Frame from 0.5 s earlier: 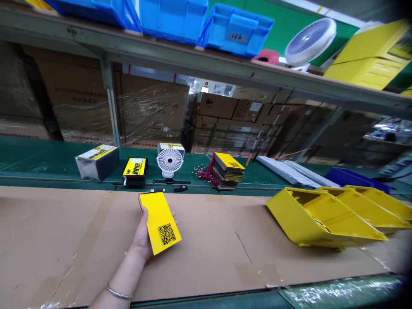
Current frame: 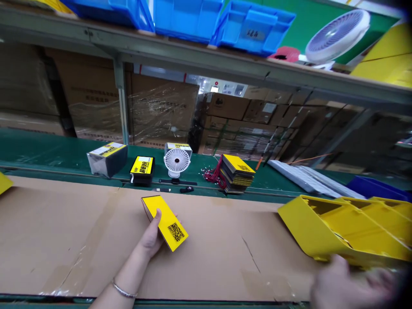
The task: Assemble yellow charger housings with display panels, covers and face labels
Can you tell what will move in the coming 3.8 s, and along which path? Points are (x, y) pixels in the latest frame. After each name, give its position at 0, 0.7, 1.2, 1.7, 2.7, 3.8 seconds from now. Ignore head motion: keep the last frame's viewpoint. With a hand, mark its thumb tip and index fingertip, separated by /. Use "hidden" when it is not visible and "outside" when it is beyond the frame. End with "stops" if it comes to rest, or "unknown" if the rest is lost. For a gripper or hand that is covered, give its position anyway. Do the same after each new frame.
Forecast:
yellow display panel with QR code and wire: (165, 221) (177, 217) stops
left hand: (158, 209)/(171, 210) (151, 202)/(156, 202) (153, 203)/(160, 205) stops

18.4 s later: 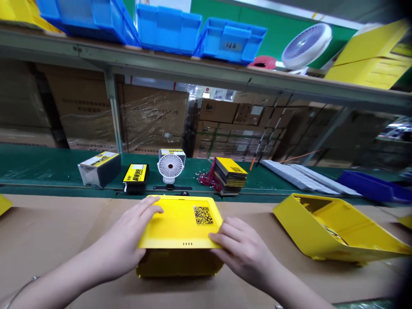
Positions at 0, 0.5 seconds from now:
left hand: (139, 243)/(162, 214) (164, 199)/(162, 199)
right hand: (215, 246)/(213, 241) (203, 205)/(200, 196)

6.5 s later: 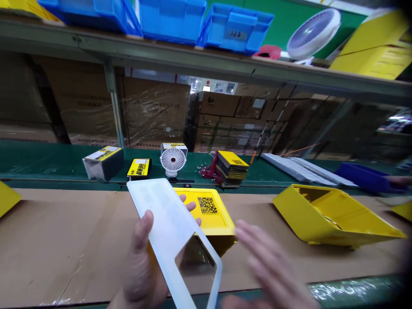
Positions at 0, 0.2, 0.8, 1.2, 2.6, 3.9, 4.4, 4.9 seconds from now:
yellow charger housing: (203, 223) (203, 223) (189, 229) (192, 230) (188, 228) (190, 222) stops
yellow face label with black Chinese lettering: (175, 240) (186, 245) (191, 207) (192, 207) (188, 210) (188, 207) stops
left hand: (146, 208)/(175, 195) (145, 225)/(176, 197) (187, 231)/(187, 194) (192, 231)/(189, 195) (164, 218)/(163, 188) (169, 221)/(170, 188) (192, 214)/(179, 187) (164, 212)/(159, 188)
right hand: (221, 288)/(230, 262) (219, 258)/(217, 235) (224, 221)/(221, 201) (226, 224)/(222, 206) (215, 205)/(210, 188) (222, 227)/(215, 190) (204, 190)/(197, 182) (232, 225)/(222, 197)

